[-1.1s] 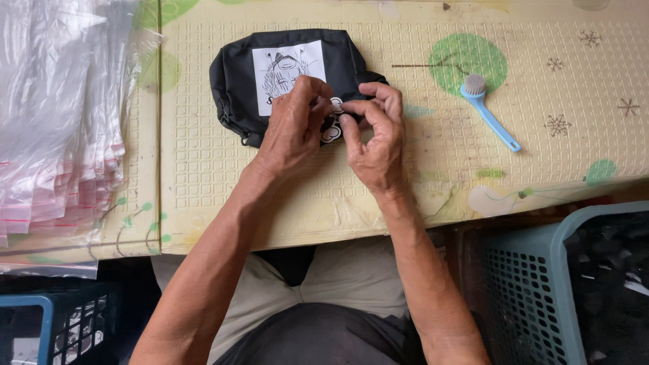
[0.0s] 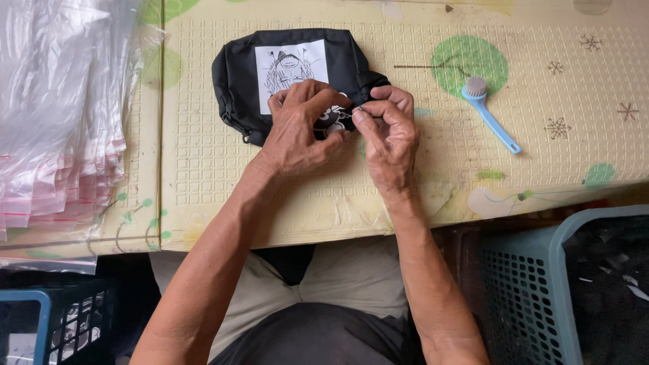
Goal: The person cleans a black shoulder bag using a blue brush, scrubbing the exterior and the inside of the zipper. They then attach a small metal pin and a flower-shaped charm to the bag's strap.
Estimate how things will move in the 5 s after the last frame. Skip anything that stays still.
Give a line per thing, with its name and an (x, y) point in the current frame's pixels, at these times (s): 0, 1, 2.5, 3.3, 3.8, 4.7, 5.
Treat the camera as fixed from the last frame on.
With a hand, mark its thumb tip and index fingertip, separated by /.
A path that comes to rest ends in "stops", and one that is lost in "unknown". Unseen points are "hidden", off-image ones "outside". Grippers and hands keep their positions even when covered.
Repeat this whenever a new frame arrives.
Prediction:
brown and white flower-shaped skull charm: (336, 115) (332, 117) (330, 112) (331, 111) (317, 103) (320, 96) (319, 96)
left hand: (343, 137)/(348, 105) (346, 133)/(349, 113) (343, 132)/(342, 109) (342, 139)/(337, 87) (334, 128)/(309, 73) (320, 123)/(310, 54) (323, 121)/(312, 56)
right hand: (359, 111)/(359, 112) (352, 109)/(357, 110) (356, 109)/(357, 113) (354, 96)/(356, 99) (344, 90)/(345, 88) (327, 87)/(328, 90) (330, 87)/(331, 79)

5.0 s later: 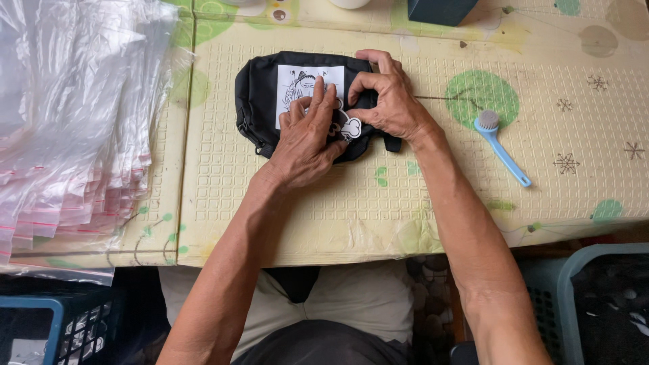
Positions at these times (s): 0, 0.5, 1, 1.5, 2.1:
black shoulder bag with white printed patch: (309, 106) (308, 106) (308, 108) (314, 123) (320, 123)
brown and white flower-shaped skull charm: (339, 123) (340, 119) (341, 121) (344, 143) (350, 142)
left hand: (341, 146)/(334, 86) (341, 141)/(334, 93) (333, 128)/(336, 112) (309, 111)/(269, 115) (326, 111)/(267, 110)
right hand: (349, 114)/(351, 107) (348, 121)/(354, 97) (333, 139)/(346, 106) (339, 158)/(355, 132) outside

